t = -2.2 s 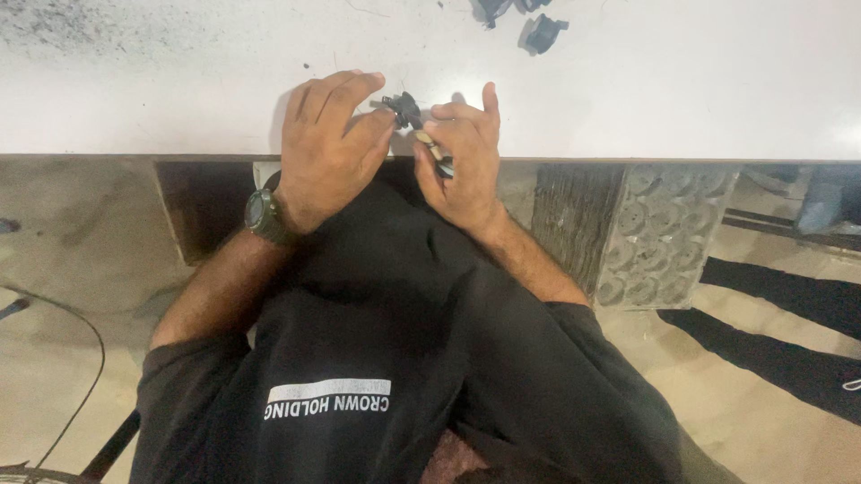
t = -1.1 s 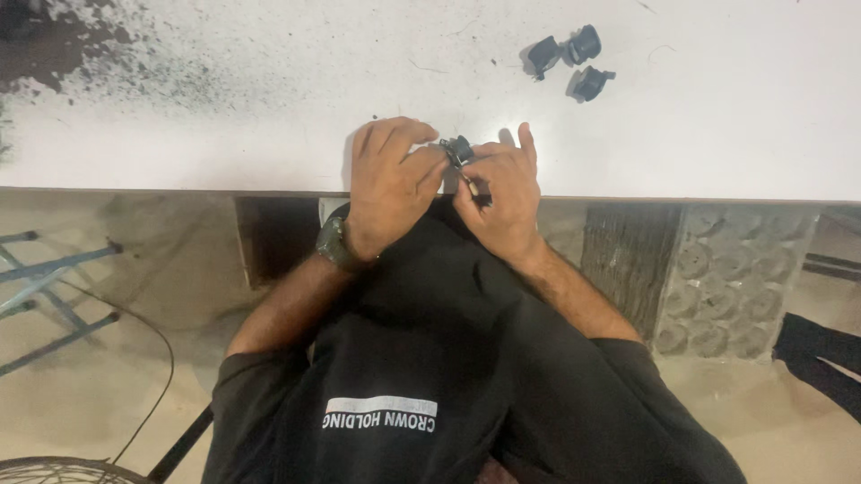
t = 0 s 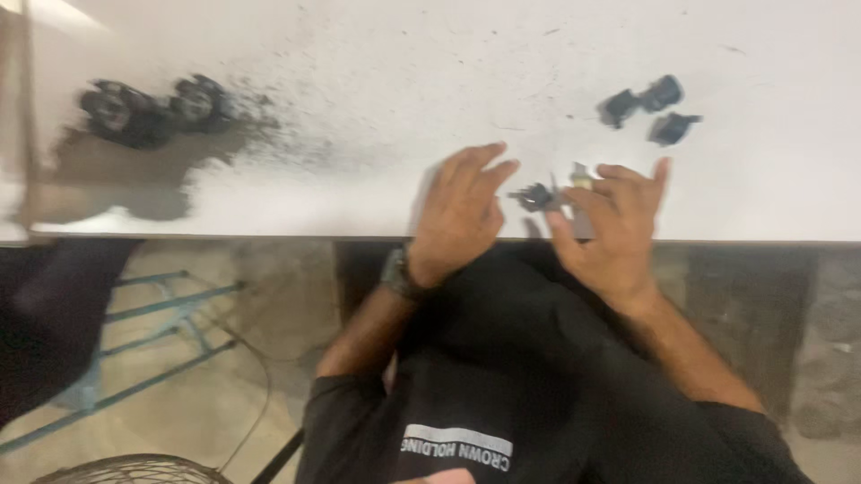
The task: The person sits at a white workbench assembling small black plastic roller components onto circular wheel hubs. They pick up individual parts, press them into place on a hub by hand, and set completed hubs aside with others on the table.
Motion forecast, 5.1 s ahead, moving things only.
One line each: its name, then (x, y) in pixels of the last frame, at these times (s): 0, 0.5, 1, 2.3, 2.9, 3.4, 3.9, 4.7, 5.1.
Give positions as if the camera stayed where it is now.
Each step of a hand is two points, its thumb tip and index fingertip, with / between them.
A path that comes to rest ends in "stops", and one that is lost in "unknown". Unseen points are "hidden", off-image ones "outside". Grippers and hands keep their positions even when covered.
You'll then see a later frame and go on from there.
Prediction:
small scraper blade with taped grip: (580, 177) (564, 180) (566, 179) (563, 179) (557, 182) (558, 179) (546, 234) (555, 204) (702, 73)
small black plastic bobbin: (535, 198) (534, 202) (543, 206) (537, 201) (539, 203) (533, 201) (533, 205) (583, 174) (701, 111)
small black plastic bobbin: (620, 108) (620, 108) (620, 108) (620, 108) (620, 108) (620, 108) (620, 108) (620, 108) (736, 41)
left hand: (489, 198)/(512, 160) (516, 193)/(515, 189) (511, 215)/(540, 165) (514, 205)/(515, 192) (522, 216)/(525, 203) (515, 205)/(505, 203) (517, 211)/(508, 212) (487, 188)/(490, 177) (412, 175)/(411, 174)
right hand: (556, 213)/(567, 194) (540, 220)/(550, 193) (545, 219)/(558, 195) (537, 216)/(552, 194) (532, 224)/(545, 196) (535, 219)/(550, 192) (535, 230)/(543, 218) (561, 209)/(561, 201) (713, 82)/(728, 61)

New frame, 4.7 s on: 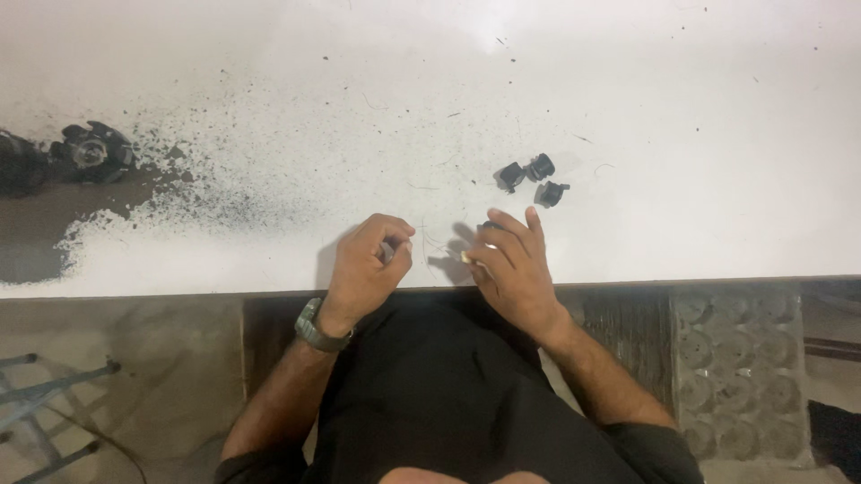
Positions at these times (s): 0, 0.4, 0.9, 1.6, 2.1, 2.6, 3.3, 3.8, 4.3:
small scraper blade with taped grip: (468, 257) (570, 155) (400, 294) (514, 213) (512, 213) (513, 213) (513, 214) (518, 212) (509, 217)
small black plastic bobbin: (488, 230) (571, 182) (673, 122) stops
small black plastic bobbin: (510, 176) (589, 134) (680, 93) stops
round black spoked hub: (91, 152) (91, 152) (91, 152) (91, 152) (91, 152) (91, 152) (91, 152) (205, 154) (377, 197)
round black spoked hub: (11, 159) (11, 159) (11, 159) (11, 159) (11, 159) (11, 159) (11, 159) (11, 159) (7, 135)
left hand: (407, 243)/(410, 233) (335, 231)/(334, 229) (312, 226)/(306, 223) (441, 164)/(445, 153) (442, 191)/(444, 167) (445, 192)/(446, 164) (235, 257)/(238, 229) (248, 141)/(194, 104) (86, 122)/outside
right hand: (474, 262)/(473, 254) (579, 162)/(586, 148) (402, 301)/(398, 286) (514, 216)/(509, 212) (514, 217)/(506, 214) (512, 219)/(506, 215) (515, 219)/(506, 216) (517, 218)/(513, 213) (510, 221)/(504, 217)

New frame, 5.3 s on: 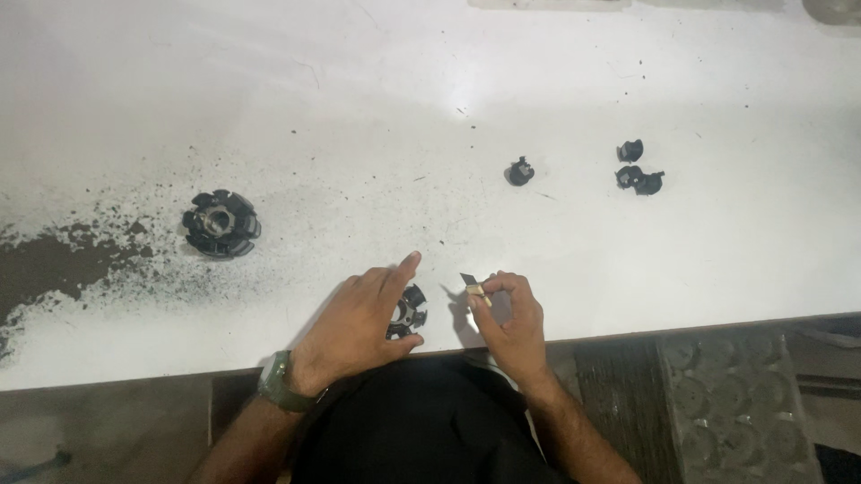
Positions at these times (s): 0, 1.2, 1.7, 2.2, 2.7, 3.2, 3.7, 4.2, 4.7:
small scraper blade with taped grip: (474, 288) (436, 331) (437, 327) (439, 331) (444, 322) (438, 325) (441, 340) (438, 348) (439, 348)
round black spoked hub: (401, 309) (406, 316) (407, 316) (409, 315) (408, 321) (408, 323) (411, 327) stops
left hand: (415, 344)/(409, 254) (407, 318)/(404, 309) (410, 313)/(406, 309) (411, 318)/(406, 315) (402, 314)/(395, 292) (400, 328)/(399, 312) (401, 318)/(397, 306) (395, 325)/(391, 319) (401, 326)/(395, 321)
right hand: (472, 299)/(484, 288) (425, 328)/(430, 317) (428, 326)/(432, 312) (426, 327)/(430, 317) (434, 316)/(439, 308) (428, 319)/(431, 311) (425, 333)/(428, 323) (427, 340)/(431, 334) (425, 338)/(431, 330)

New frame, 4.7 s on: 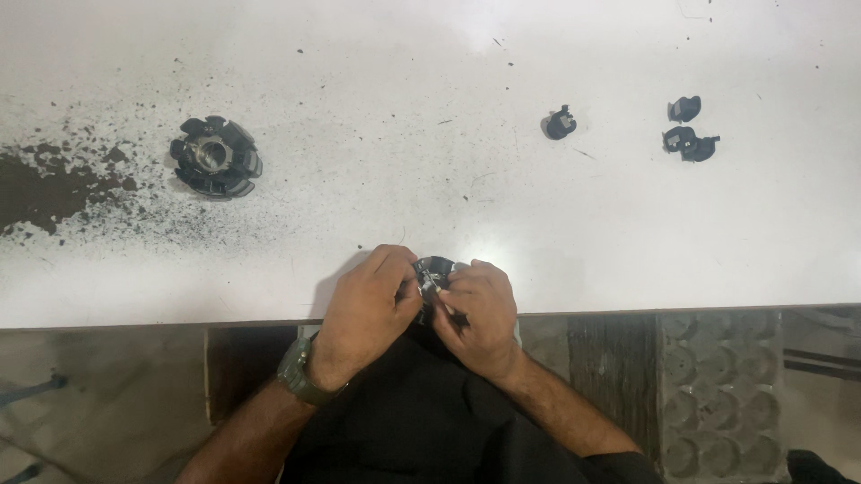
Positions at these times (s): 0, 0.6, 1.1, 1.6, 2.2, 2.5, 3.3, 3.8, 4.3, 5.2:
small scraper blade with taped grip: (451, 309) (490, 278) (578, 195) (468, 274) (450, 287) (448, 285) (446, 287) (456, 276) (447, 272) (443, 286)
round black spoked hub: (430, 286) (464, 266) (570, 199) stops
round black spoked hub: (214, 155) (214, 155) (340, 217) (418, 261) (418, 268) (419, 268) (421, 269) stops
left hand: (412, 284)/(406, 278) (323, 220)/(300, 209) (372, 242)/(327, 168) (425, 279)/(421, 246) (414, 271)/(410, 258) (422, 273)/(417, 263) (420, 271)/(415, 266) (411, 261)/(408, 238) (407, 266)/(405, 251) (402, 267)/(399, 260)
right hand: (436, 297)/(444, 291) (473, 267)/(481, 262) (570, 209)/(583, 201) (463, 277)/(473, 266) (438, 282)/(442, 269) (436, 280)/(440, 268) (439, 283)/(442, 273) (446, 269)/(450, 263) (437, 269)/(442, 258) (431, 282)/(434, 270)

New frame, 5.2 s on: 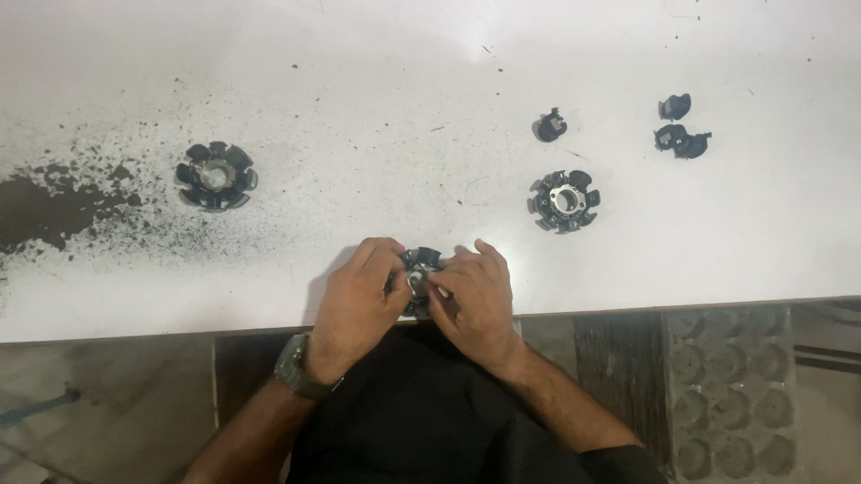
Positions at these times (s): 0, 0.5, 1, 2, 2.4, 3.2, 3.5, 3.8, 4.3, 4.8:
small scraper blade with taped grip: (441, 290) (443, 292) (557, 240) (445, 280) (441, 281) (441, 281) (438, 276) (447, 274) stops
round black spoked hub: (418, 280) (421, 282) (533, 240) (563, 221) stops
round black spoked hub: (215, 176) (215, 176) (222, 168) (410, 262) (411, 266) stops
left hand: (401, 273)/(397, 266) (407, 278)/(403, 271) (276, 170)/(183, 127) (409, 265)/(402, 253) (409, 269)/(406, 259) (410, 266)/(405, 264) (407, 262)/(399, 257) (403, 258)/(398, 237) (406, 255)/(406, 246) (404, 260)/(404, 248)
right hand: (430, 286)/(432, 275) (432, 284)/(435, 274) (542, 232)/(551, 229) (436, 279)/(441, 265) (433, 276)/(436, 264) stops

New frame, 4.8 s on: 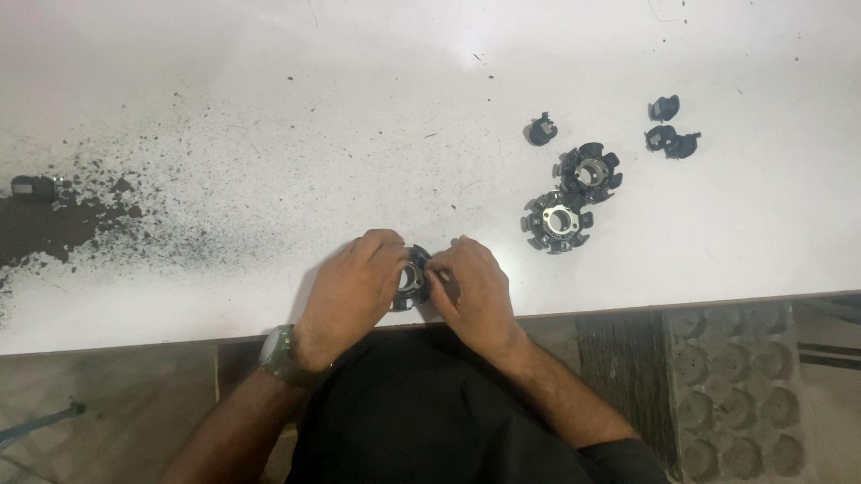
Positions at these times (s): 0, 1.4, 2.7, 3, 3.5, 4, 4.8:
small scraper blade with taped grip: (443, 276) (467, 280) (501, 229) (501, 229) (501, 229) (501, 229) (513, 239)
round black spoked hub: (587, 172) (587, 172) (587, 172) (587, 172) (640, 174) (713, 189) (713, 189)
round black spoked hub: (557, 222) (557, 222) (557, 222) (581, 211) (656, 167) (738, 182) (738, 182)
round black spoked hub: (408, 277) (432, 277) (573, 212) (604, 205) (678, 156) (766, 175) (766, 175)
small black plastic bobbin: (35, 190) (35, 190) (35, 190) (35, 190) (35, 190) (64, 178) (381, 240)
small black plastic bobbin: hidden hidden hidden hidden (47, 183) (102, 176) (390, 201)
left hand: (401, 266)/(401, 254) (438, 311)/(421, 253) (396, 312)/(364, 241) (396, 312)/(367, 243) (224, 249)/(173, 221) (131, 152)/(90, 127) (400, 251)/(372, 234)
right hand: (429, 277)/(433, 267) (452, 273)/(457, 265) (525, 247)/(560, 219) (541, 229)/(577, 207) (621, 189)/(667, 169) (544, 227)/(554, 216) (516, 248)/(525, 236)

